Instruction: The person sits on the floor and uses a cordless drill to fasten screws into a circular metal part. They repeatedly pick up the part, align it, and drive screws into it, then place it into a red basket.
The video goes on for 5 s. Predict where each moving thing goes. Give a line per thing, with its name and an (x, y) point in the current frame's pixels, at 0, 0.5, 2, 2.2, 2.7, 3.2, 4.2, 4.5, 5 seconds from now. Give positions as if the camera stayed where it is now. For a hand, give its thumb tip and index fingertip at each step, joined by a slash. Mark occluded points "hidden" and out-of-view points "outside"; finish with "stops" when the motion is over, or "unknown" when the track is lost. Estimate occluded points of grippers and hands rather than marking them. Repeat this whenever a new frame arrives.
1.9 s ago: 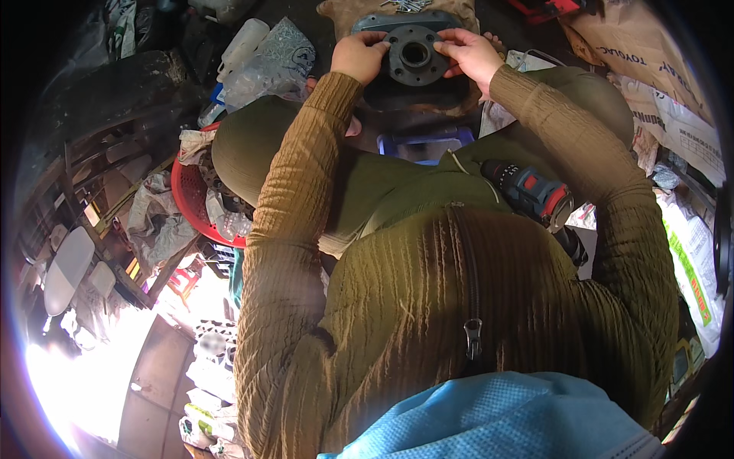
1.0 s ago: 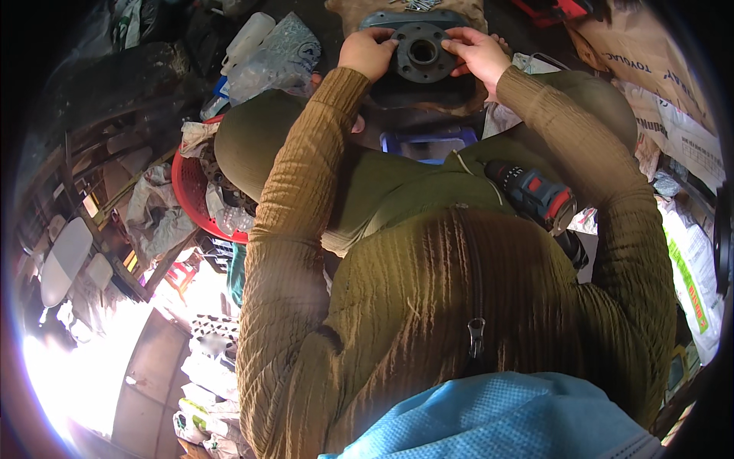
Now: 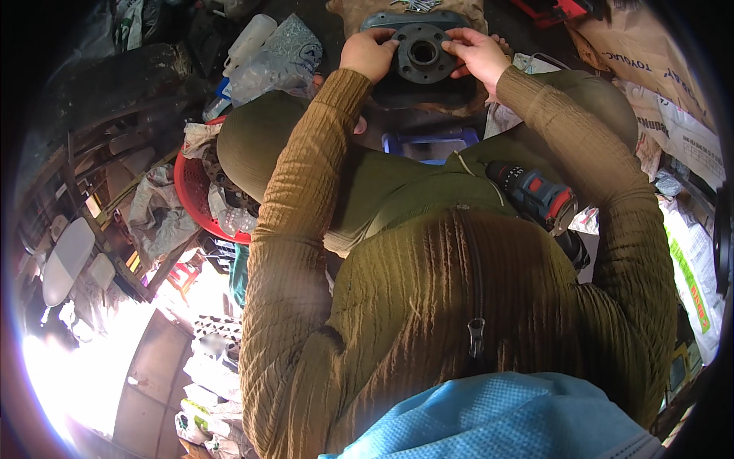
blue and red cordless drill: (539, 195) (539, 195) (655, 263) (637, 222) (608, 191) (622, 200) (514, 22) (505, 18) (492, 11)
dark rectangular base plate: (417, 87) (417, 87) (417, 87) (417, 87) (417, 87) (417, 87) (429, 75) (424, 75) (419, 77)
small silver screw: hidden hidden hidden (408, 7) (442, 33) (446, 37) hidden hidden hidden
left hand: (396, 43)/(391, 33) (398, 40)/(390, 30) (380, 20)/(393, 20) (396, 22)/(405, 7) (415, 34)/(426, 23) (420, 36)/(426, 15) (457, 69)/(425, 15) stops
right hand: (440, 41)/(440, 37) (442, 44)/(444, 36) (609, 264)/(600, 166) (575, 239)/(578, 172) (561, 219)/(560, 156) (569, 227)/(565, 157) (551, 73)/(524, 50) (551, 71)/(533, 56) (549, 55)/(546, 52)

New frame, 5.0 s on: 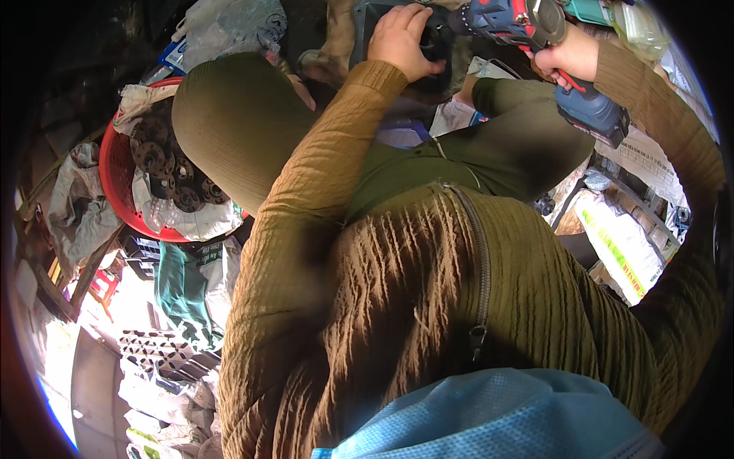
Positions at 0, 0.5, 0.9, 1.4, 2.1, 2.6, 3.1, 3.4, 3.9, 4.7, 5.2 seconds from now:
blue and red cordless drill: (514, 18) (506, 17) (513, 21) (604, 164) (617, 176) (620, 188) (611, 145) (605, 143) (601, 142) (532, 18) outside
round metal flange with holes: (431, 40) (433, 41) (433, 36) (427, 37) (427, 37) (427, 37) (427, 37) hidden hidden (419, 26) (425, 35)
small silver screw: hidden hidden hidden hidden hidden hidden outside (477, 9) (480, 13) hidden hidden
left hand: (439, 61)/(427, 7) (441, 61)/(429, 8) (442, 57)/(428, 7) outside outside outside outside outside/(465, 9) outside/(474, 11) (413, 67)/(383, 5) (431, 62)/(408, 12)
right hand: (545, 65)/(540, 61) (538, 63)/(531, 58) (528, 72)/(534, 78) (577, 206)/(564, 159) (578, 216)/(571, 162) (579, 226)/(575, 170) (563, 184)/(560, 127) (556, 185)/(551, 128) (553, 184)/(547, 129) (544, 79)/(537, 75) (530, 50)/(502, 34)

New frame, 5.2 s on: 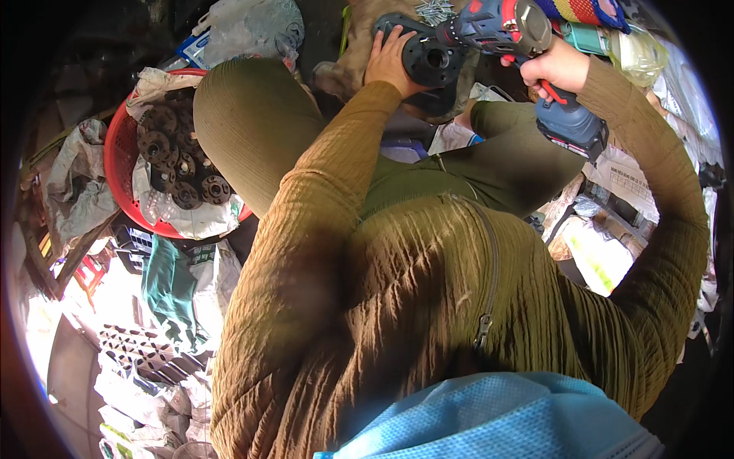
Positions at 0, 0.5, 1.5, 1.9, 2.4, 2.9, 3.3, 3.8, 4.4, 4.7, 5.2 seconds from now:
blue and red cordless drill: (502, 24) (502, 26) (564, 103) (557, 71) (570, 99) (552, 162) (587, 143) (592, 118) (594, 120) (565, 60) (512, 36)
round metal flange with holes: (434, 59) (439, 62) (426, 66) (430, 61) (429, 60) (429, 58) (433, 58) (450, 65) (450, 65) (450, 65) (436, 57)
dark rectangular base plate: (427, 78) (424, 84) (428, 81) (432, 77) (428, 78) (429, 80) (436, 77) (444, 80) (444, 80) (444, 80) (426, 71)
small silver screw: hidden hidden (459, 62) (460, 42) (467, 56) (474, 114) (489, 79) (478, 57) (479, 62) hidden hidden
left hand: (437, 84)/(421, 36) (435, 85)/(418, 34) (433, 96)/(416, 35) (432, 97)/(410, 28) (430, 93)/(412, 33) (425, 96)/(413, 31) (431, 77)/(395, 18) (464, 65)/(469, 54) (464, 65)/(475, 54) (380, 45)/(369, 16) (423, 82)/(416, 32)
right hand: (530, 77)/(506, 62) (535, 73)/(522, 64) (560, 156)/(538, 134) (556, 128)/(534, 109) (563, 158)/(540, 128) (541, 209)/(527, 180) (570, 198)/(554, 162) (575, 172)/(555, 131) (582, 179)/(559, 138) (566, 123)/(542, 96) (534, 89)/(509, 69)

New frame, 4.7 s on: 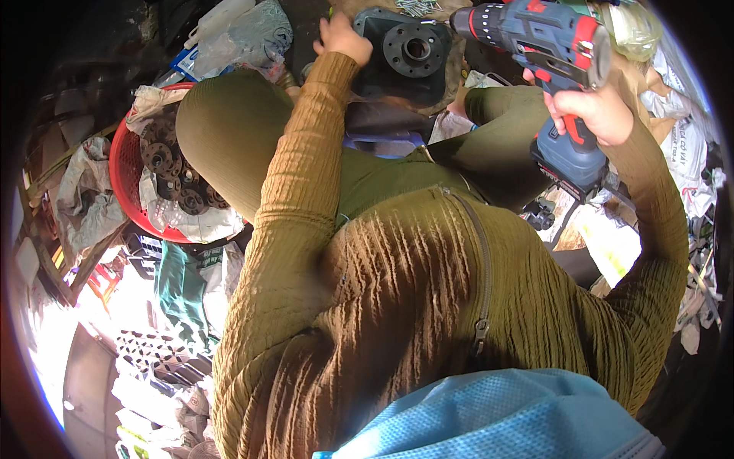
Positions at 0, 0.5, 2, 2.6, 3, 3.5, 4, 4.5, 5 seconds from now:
blue and red cordless drill: (546, 34) (487, 16) (454, 14) (554, 142) (548, 140) (595, 164) (594, 171) (574, 124) (496, 62)
small silver screw: hidden hidden hidden hidden hidden (465, 39) (481, 68) (468, 70) hidden
left hand: (363, 41)/(349, 14) (411, 74)/(397, 25) (411, 68)/(403, 22) outside outside (454, 40)/(458, 31) (465, 69)/(469, 60) (452, 61)/(456, 57) (409, 64)/(427, 56)
right hand: (555, 102)/(527, 75) (517, 69)/(490, 51) (481, 63)/(481, 67) (550, 192)/(526, 165) (545, 186)/(524, 163) (563, 209)/(550, 160) (555, 220)/(544, 170) (554, 182)/(535, 148) (514, 106)/(502, 98)

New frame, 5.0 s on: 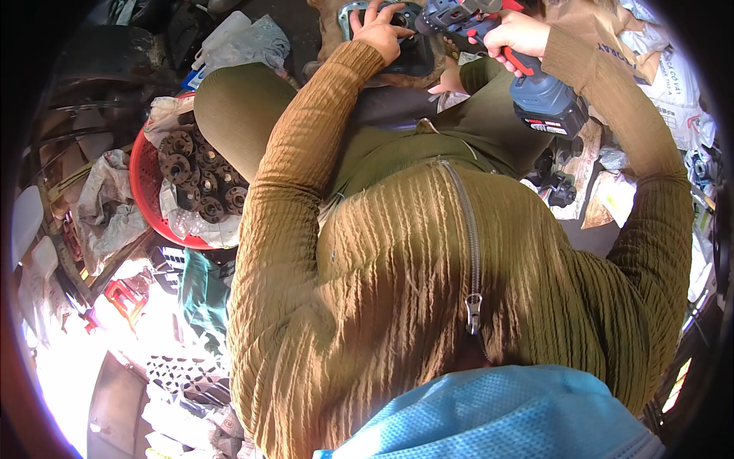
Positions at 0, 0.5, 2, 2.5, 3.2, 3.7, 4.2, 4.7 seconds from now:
blue and red cordless drill: (463, 16) (470, 18) (550, 103) (549, 81) (547, 59) (550, 45) (511, 7) (461, 7)
small silver screw: hidden hidden hidden hidden (433, 11) (428, 8) (397, 8) hidden
left hand: (395, 44)/(410, 35) (376, 66)/(368, 12) outside outside (412, 6)/(422, 14) (410, 5)/(417, 7) (344, 41)/(319, 30) (418, 52)/(377, 10)
right hand: (491, 49)/(480, 47) (495, 50)/(493, 49) (555, 140)/(535, 101) (554, 125)/(532, 87) (540, 116)/(514, 78) (540, 105)/(510, 66) (511, 54)/(490, 46) (469, 46)/(459, 42)

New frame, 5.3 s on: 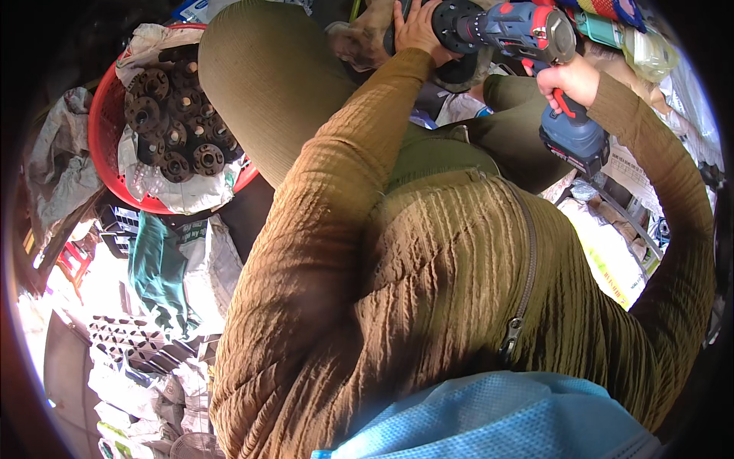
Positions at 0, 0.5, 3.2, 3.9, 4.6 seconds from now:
blue and red cordless drill: (528, 32) (514, 30) (509, 138) (509, 138) hidden
right hand: (541, 83)/(537, 79) (531, 80)/(529, 77) (628, 105)/(632, 95) (534, 39)/(525, 23) outside

